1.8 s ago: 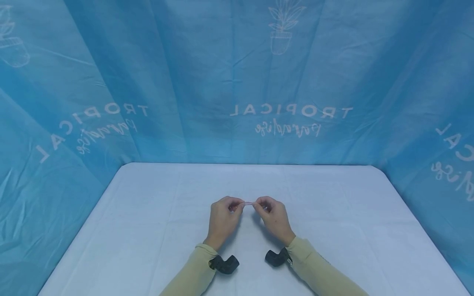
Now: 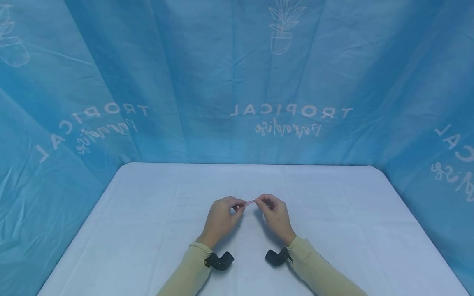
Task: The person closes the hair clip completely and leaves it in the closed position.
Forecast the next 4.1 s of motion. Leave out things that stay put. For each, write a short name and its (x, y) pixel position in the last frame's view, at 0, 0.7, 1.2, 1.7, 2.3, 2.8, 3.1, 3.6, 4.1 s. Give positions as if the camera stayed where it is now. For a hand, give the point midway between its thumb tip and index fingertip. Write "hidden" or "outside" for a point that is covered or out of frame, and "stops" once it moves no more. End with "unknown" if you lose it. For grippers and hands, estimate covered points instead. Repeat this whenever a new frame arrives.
pink snap hair clip: (250, 202) (247, 205) (246, 207) (244, 209) (240, 210) (237, 211) (235, 211) stops
left hand: (246, 207) (246, 209) (246, 209) (244, 212) (240, 212) (236, 212) stops
right hand: (257, 201) (254, 201) (252, 200) (247, 200) (241, 203) (239, 204) (238, 205) stops

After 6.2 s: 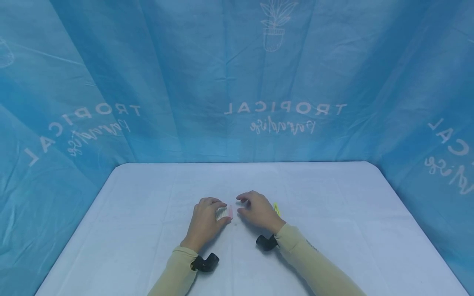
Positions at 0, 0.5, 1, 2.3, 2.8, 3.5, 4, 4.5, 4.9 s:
left hand: (229, 212) (234, 212) (242, 213) (264, 221) (264, 220) (262, 219) (258, 217) stops
right hand: (239, 205) (256, 201) (265, 201) (262, 202) (260, 205) stops

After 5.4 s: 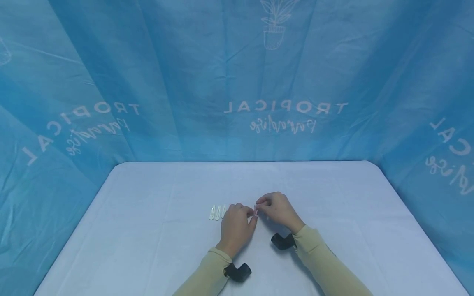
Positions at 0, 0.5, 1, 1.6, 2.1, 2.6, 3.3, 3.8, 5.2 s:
pink snap hair clip: (256, 210) (255, 210) (255, 209) (253, 207) (251, 204) stops
left hand: (255, 214) (254, 211) (254, 210) (251, 208) (248, 206) (246, 205) (244, 202) stops

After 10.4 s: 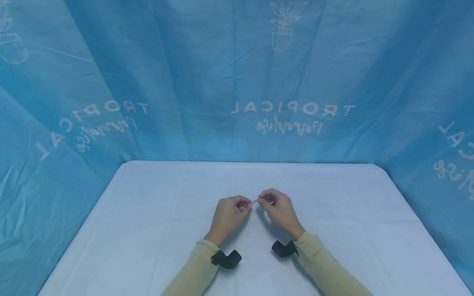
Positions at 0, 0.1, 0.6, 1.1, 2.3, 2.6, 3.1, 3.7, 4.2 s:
pink snap hair clip: (255, 201) (255, 201) (252, 201) (250, 200) (249, 205) (247, 206) (245, 207) (242, 210) (242, 211)
left hand: (252, 205) (252, 205) (251, 205) (248, 204) (248, 208) (246, 209) (245, 211) (242, 214) (242, 215)
right hand: (260, 199) (260, 199) (258, 197) (255, 196) (251, 198) (249, 199) (248, 201) (245, 203) (244, 206)

